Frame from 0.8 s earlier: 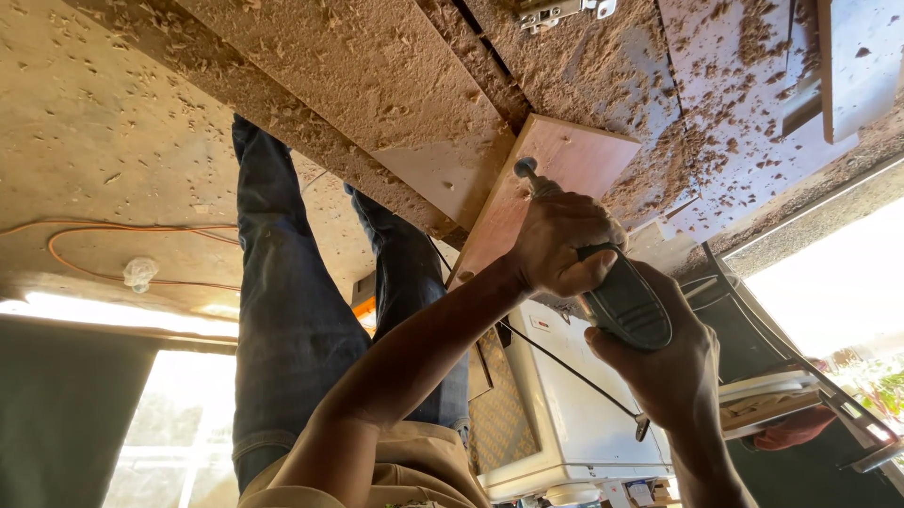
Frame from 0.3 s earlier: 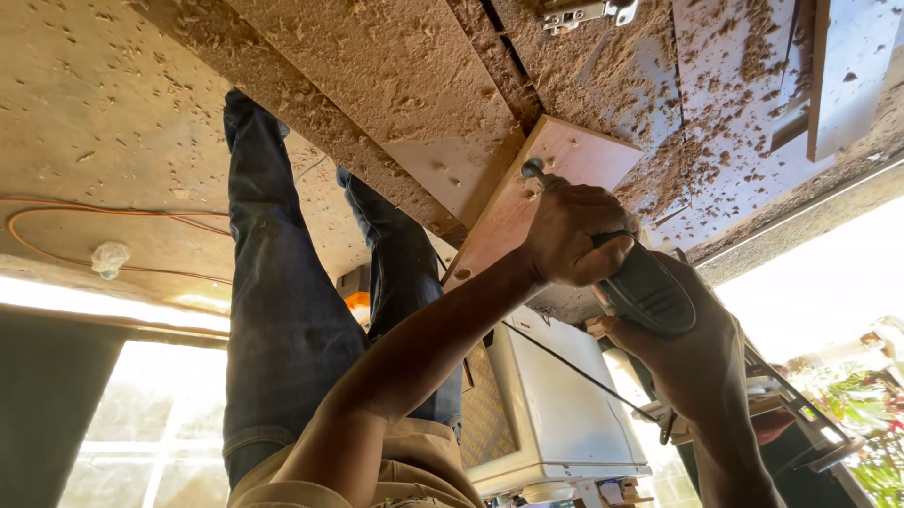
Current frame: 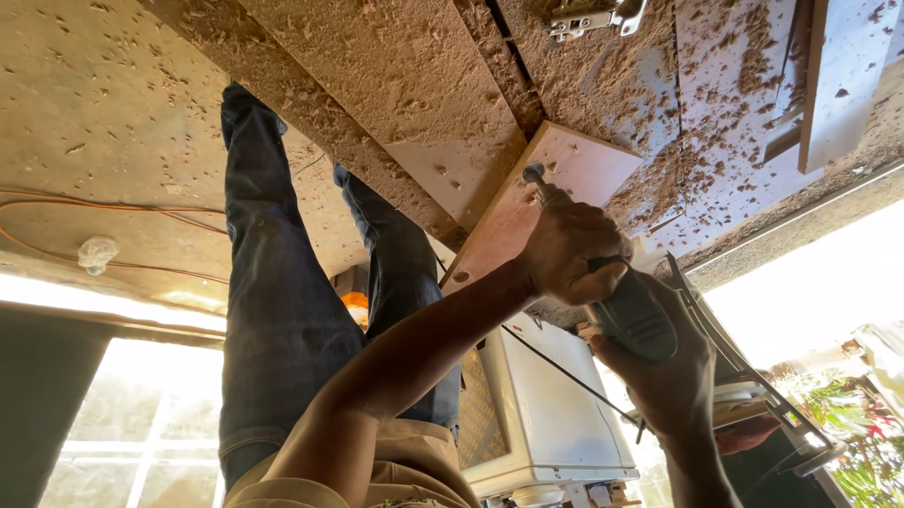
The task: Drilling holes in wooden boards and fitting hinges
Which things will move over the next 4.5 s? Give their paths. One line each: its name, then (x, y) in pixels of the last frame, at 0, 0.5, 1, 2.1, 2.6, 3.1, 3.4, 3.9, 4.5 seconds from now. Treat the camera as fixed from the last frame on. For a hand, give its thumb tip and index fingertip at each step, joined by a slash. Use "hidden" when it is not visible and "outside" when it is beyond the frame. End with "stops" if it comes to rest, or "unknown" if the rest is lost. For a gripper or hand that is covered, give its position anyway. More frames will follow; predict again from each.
dark green corded drill: (619, 289) (616, 293) (640, 396) (369, 19) (344, 62) stops
brown wooden board with two holes: (551, 190) (551, 190) (551, 190) (593, 272) (585, 242) (538, 213) (510, 198) (496, 197) (495, 200)
metal cabinet hinge: (596, 20) (596, 20) (596, 20) (596, 20) (582, 91) (569, 157) (567, 183) (534, 173) (526, 163)
left hand: (622, 266)/(617, 263) (623, 267)/(627, 260) (682, 395)/(663, 337) (488, 107)/(438, 11) (590, 15)/outside (585, 182)/(592, 166) (551, 192)/(582, 202) (535, 186)/(549, 189) (522, 175)/(543, 184)
right hand: (600, 339)/(631, 280) (599, 341)/(630, 278) (598, 435)/(640, 386) (551, 385)/(554, 368) (547, 322)/(553, 327) (484, 312)/(488, 288) (467, 297)/(469, 276) stops

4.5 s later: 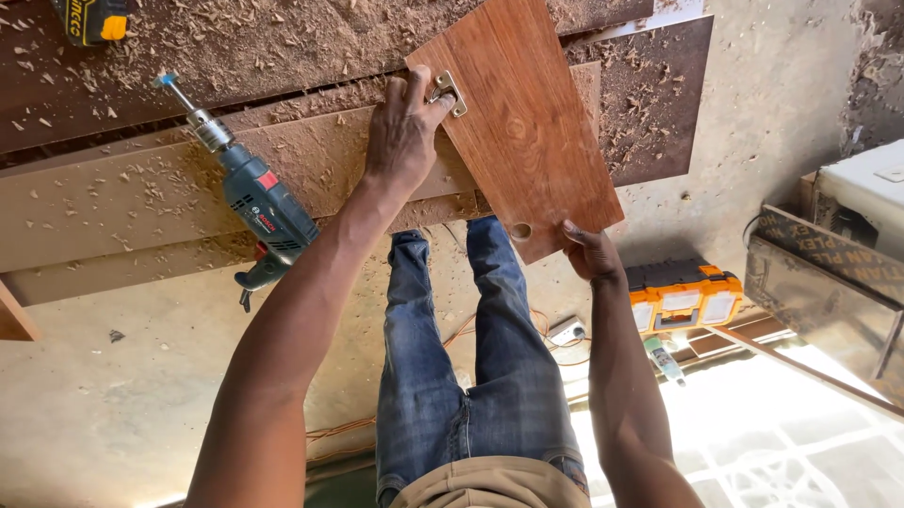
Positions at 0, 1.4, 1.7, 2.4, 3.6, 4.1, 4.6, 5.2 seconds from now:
brown wooden board with two holes: (520, 127) (583, 122) (434, 252) outside outside outside outside outside
metal cabinet hinge: (445, 95) (379, 145) (390, 154) (390, 154) (390, 154) (390, 154) hidden hidden
brown wooden board with two holes: (13, 316) (13, 316) (13, 316) (13, 316) (13, 316) hidden hidden outside
left hand: (420, 115)/(444, 95) (375, 181)/(344, 161) (298, 300)/(309, 272) outside outside unknown
right hand: (562, 226)/(565, 199) (636, 229)/(652, 250) (555, 314)/(562, 287) (222, 501)/outside outside outside outside outside

